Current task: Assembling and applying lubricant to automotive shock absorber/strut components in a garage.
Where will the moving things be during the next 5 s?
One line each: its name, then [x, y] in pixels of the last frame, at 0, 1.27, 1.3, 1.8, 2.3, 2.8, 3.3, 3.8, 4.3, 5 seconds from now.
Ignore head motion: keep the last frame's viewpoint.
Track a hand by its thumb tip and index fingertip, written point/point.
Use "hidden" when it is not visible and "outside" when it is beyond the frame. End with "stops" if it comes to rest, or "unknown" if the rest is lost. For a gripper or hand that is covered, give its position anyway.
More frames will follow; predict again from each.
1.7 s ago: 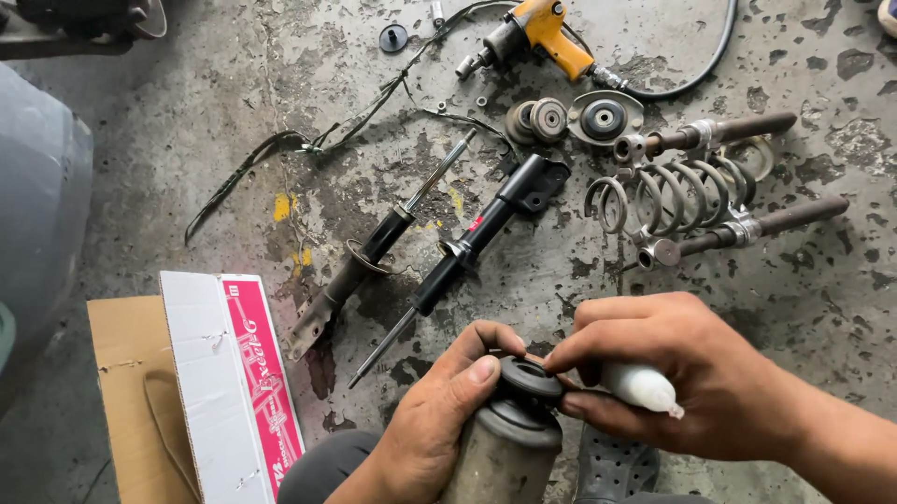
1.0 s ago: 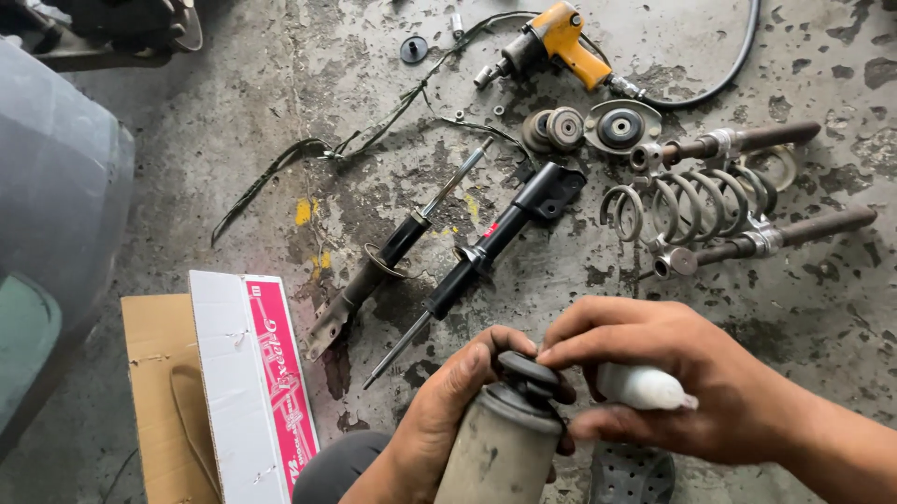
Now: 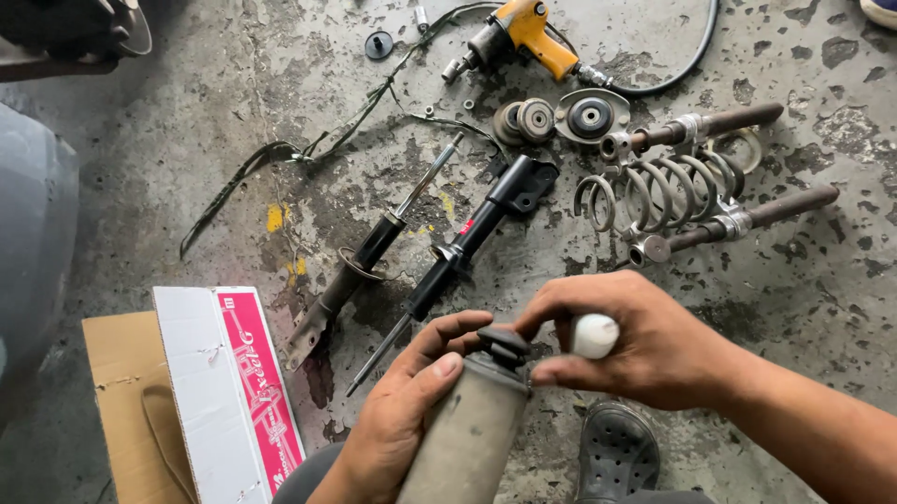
grey strut dust boot: [462, 434] [486, 454] [486, 454] [484, 450] [473, 444] [497, 429] [495, 425] [489, 407] [505, 422] [512, 422]
small white squeeze bottle: [593, 335] [625, 405] [625, 405] [630, 354] [598, 338] [550, 383] [568, 393] [595, 381] [616, 377] [626, 377]
black rubber ring: [503, 340] [533, 368] [533, 369] [530, 365] [491, 342] [462, 346] [457, 364] [454, 386] [482, 378] [477, 392]
left hand: [458, 356]/[485, 319] [487, 382]/[522, 354] [488, 384]/[522, 355] [481, 384]/[515, 345] [444, 375]/[470, 324] [475, 379]/[457, 365] [501, 438]/[447, 379] [533, 446]/[456, 409] [515, 442]/[471, 387] [512, 436]/[480, 393]
right hand: [536, 398]/[519, 336] [574, 420]/[531, 392] [576, 421]/[532, 392] [590, 415]/[546, 350] [574, 398]/[558, 350] [512, 438]/[496, 373] [527, 451]/[506, 372] [542, 430]/[525, 384] [559, 430]/[549, 390] [558, 411]/[554, 376]

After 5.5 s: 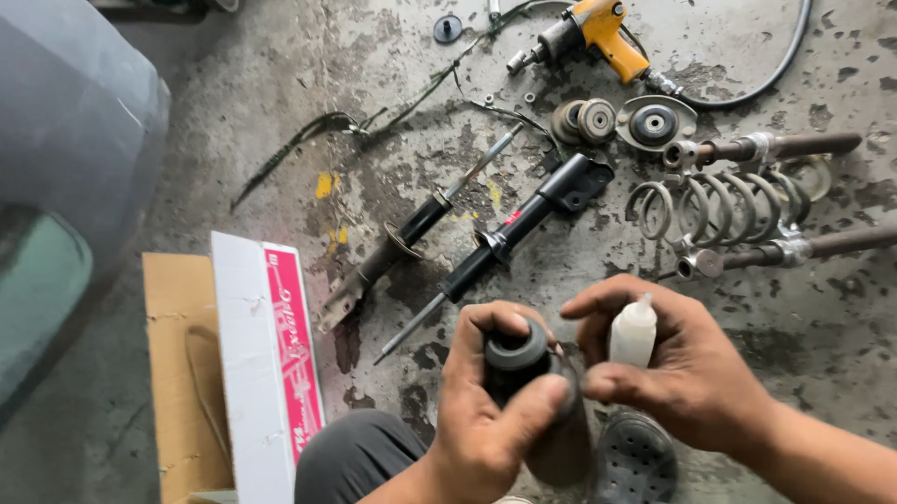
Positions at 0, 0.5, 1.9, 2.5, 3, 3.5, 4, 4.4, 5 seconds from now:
grey strut dust boot: [552, 417] [527, 421] [559, 392] [559, 362] [570, 381] [576, 387] [560, 348] [553, 339] [539, 362]
small white squeeze bottle: [632, 335] [581, 407] [607, 384] [599, 373] [617, 346] [597, 366] [584, 377] [581, 382] [616, 360]
black rubber ring: [516, 344] [477, 314] hidden [468, 365] [461, 374] [475, 390] [470, 399] [456, 401] [440, 396]
left hand: [560, 388]/[522, 328] [480, 358]/[476, 299] [523, 367]/[540, 310] [523, 354]/[507, 344] [508, 359]/[481, 359] [529, 377]/[496, 369] [528, 386]/[494, 379] [522, 388]/[486, 383] [503, 386]/[471, 378]
right hand: [596, 369]/[584, 330] [552, 481]/[523, 383] [566, 444]/[581, 389] [560, 416]/[576, 355] [606, 416]/[595, 330] [626, 402]/[587, 327] [614, 417]/[579, 345] [597, 420]/[579, 350] [619, 390]/[587, 337]

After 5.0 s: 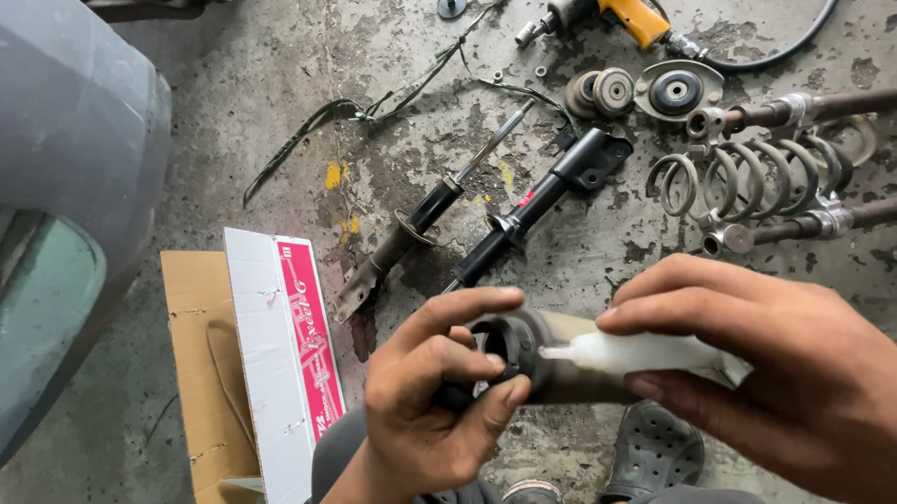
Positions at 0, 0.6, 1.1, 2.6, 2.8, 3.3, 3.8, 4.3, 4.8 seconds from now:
grey strut dust boot: [558, 357] [579, 357] [583, 366] [551, 396] [556, 397] [562, 397] [545, 359] [549, 341] [596, 372]
small white squeeze bottle: [642, 353] [614, 276] [637, 281] [647, 308] [644, 309] [642, 314] [683, 290] [641, 305] [656, 291]
left hand: [519, 383]/[486, 375] [531, 298]/[517, 284] [583, 335]/[524, 267] [581, 370]/[543, 273] [588, 373]/[545, 274] [592, 369]/[547, 272] [577, 385]/[538, 277] [577, 391]/[558, 298] [611, 421]/[602, 315]
right hand: [645, 385]/[610, 329] [625, 285]/[599, 259] [634, 293]/[629, 253] [637, 334]/[632, 274] [635, 335]/[633, 269] [635, 334]/[634, 272] [686, 302]/[669, 283] [643, 314]/[652, 297] [723, 335]/[733, 316]

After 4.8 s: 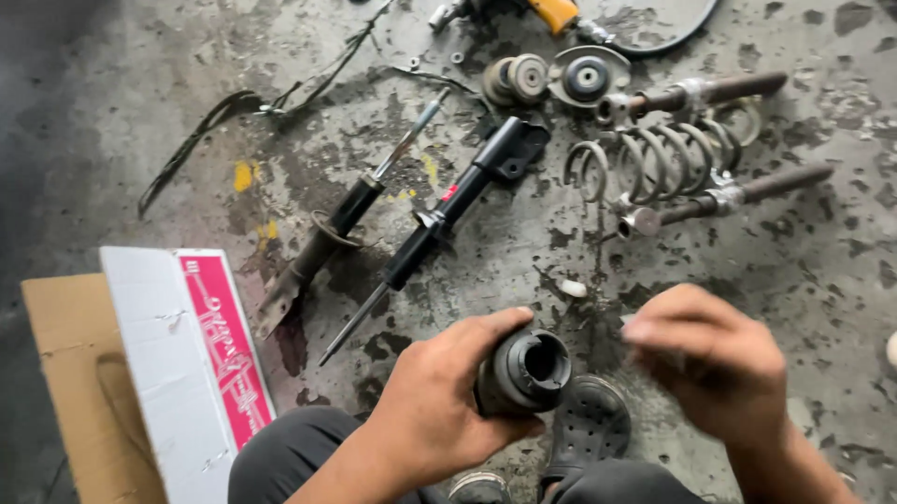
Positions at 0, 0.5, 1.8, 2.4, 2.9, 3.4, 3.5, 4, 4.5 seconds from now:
grey strut dust boot: [519, 375] [535, 405] [541, 407] [544, 410] [542, 409] [549, 408] [567, 405] [630, 459] outside
left hand: [537, 424]/[522, 315] [554, 476]/[544, 347] [554, 492]/[540, 486] [522, 493]/[546, 488] [538, 485]/[545, 484] [549, 487]/[559, 483] [570, 495]/[576, 488] outside unknown
right hand: [640, 321]/[647, 303] [586, 420]/[583, 393] [647, 502]/[621, 469] [619, 487]/[631, 448] [621, 501]/[604, 477] [637, 503]/[612, 479] [666, 503]/[639, 479] outside outside

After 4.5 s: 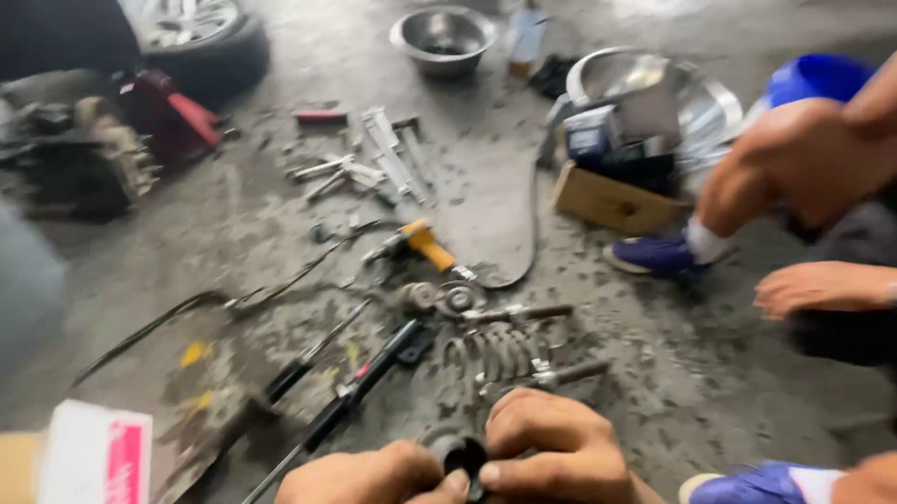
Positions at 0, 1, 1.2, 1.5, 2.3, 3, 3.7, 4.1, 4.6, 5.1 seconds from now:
grey strut dust boot: [457, 462] [448, 440] [432, 436] [429, 441] [446, 480] [420, 479] [430, 444] [424, 429] [427, 427] [349, 362]
black rubber ring: hidden hidden [382, 388] [382, 371] [416, 400] [391, 388] [405, 377] [393, 379] [405, 379] [310, 289]
right hand: [511, 502]/[496, 486] [455, 496]/[462, 381] [429, 482]/[433, 387] [431, 479]/[428, 394] outside/[436, 412] [430, 491]/[407, 420] [420, 473]/[429, 385] [412, 466]/[434, 375] [423, 463]/[440, 373] [492, 398]/[488, 389]

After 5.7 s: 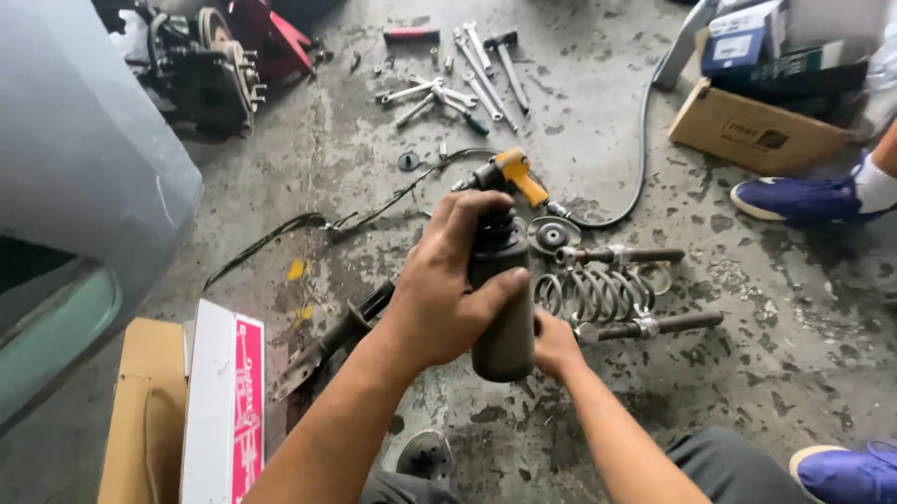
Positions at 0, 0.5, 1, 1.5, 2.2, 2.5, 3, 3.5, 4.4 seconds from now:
grey strut dust boot: [500, 305] [553, 378] [570, 424] [547, 453] [506, 440] [476, 425] [521, 452] [536, 454] [545, 455]
small white squeeze bottle: [581, 356] [687, 290] [698, 373] [670, 420] [666, 348] [618, 299] [652, 387] [651, 410] [669, 421]
black rubber ring: [495, 218] [568, 316] [585, 367] [560, 397] [530, 356] [488, 327] [535, 361] [552, 373] [563, 379]
left hand: [515, 276]/[500, 204] [578, 384]/[585, 288] [597, 468]/[605, 350] outside/[571, 362] [539, 449]/[531, 347] [509, 408]/[506, 313] [540, 421]/[534, 342] [566, 444]/[562, 363] [557, 447]/[575, 371]
right hand: [518, 337]/[532, 327] [626, 304]/[647, 276] [615, 379]/[646, 346] [599, 421]/[628, 391] [593, 354]/[620, 320] [604, 322]/[601, 270] [654, 418]/[645, 367] [645, 429]/[647, 377] [662, 437]/[671, 379]

